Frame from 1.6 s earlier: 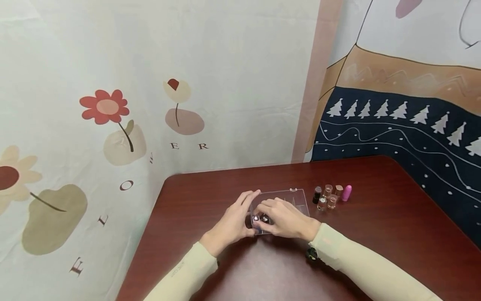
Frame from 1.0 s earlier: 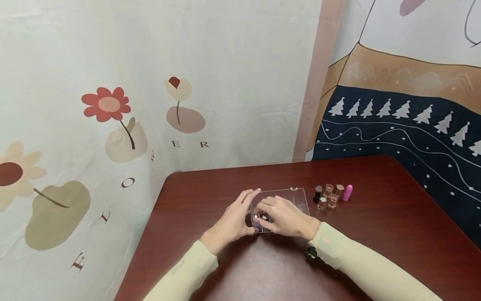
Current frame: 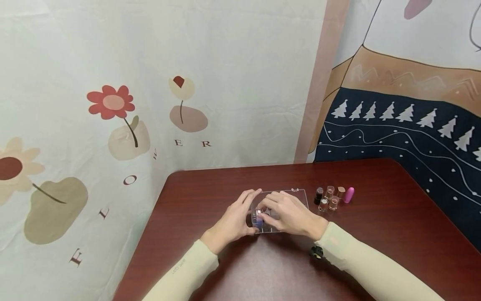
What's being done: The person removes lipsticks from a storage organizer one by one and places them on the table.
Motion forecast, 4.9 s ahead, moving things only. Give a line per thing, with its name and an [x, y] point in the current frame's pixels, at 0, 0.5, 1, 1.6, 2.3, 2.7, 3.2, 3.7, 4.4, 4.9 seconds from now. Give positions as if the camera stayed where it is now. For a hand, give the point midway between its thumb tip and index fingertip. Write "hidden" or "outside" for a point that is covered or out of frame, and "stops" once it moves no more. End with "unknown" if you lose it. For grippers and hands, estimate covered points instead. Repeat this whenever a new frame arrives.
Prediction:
pink and blue gradient lipstick: [259, 217] [262, 213] [274, 202] [305, 192] [331, 185] [343, 185] [349, 194] [345, 203] stops
right hand: [253, 214] [258, 208] [271, 199] [304, 188] [331, 180] [343, 181] [348, 189] [342, 199] [339, 199] [323, 196]

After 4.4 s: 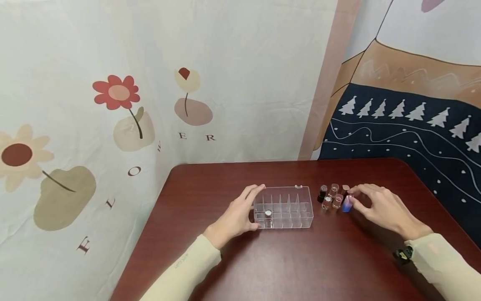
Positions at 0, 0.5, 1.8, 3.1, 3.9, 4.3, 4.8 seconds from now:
dark lipstick with silver top: [268, 217] [268, 217] [269, 217] [269, 216] [270, 212] [271, 209] [281, 204]
right hand: [344, 198] [327, 194] [260, 213] [261, 213] [261, 211] [263, 207] [275, 198]

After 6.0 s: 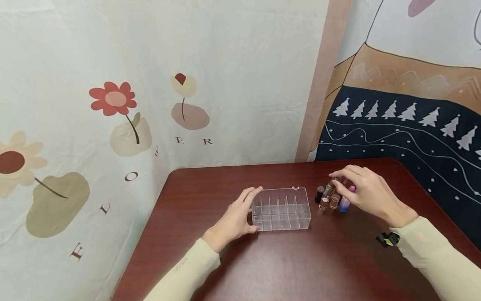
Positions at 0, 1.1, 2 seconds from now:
dark lipstick with silver top: [329, 189] [359, 191] hidden
right hand: [327, 182] [359, 185] unknown

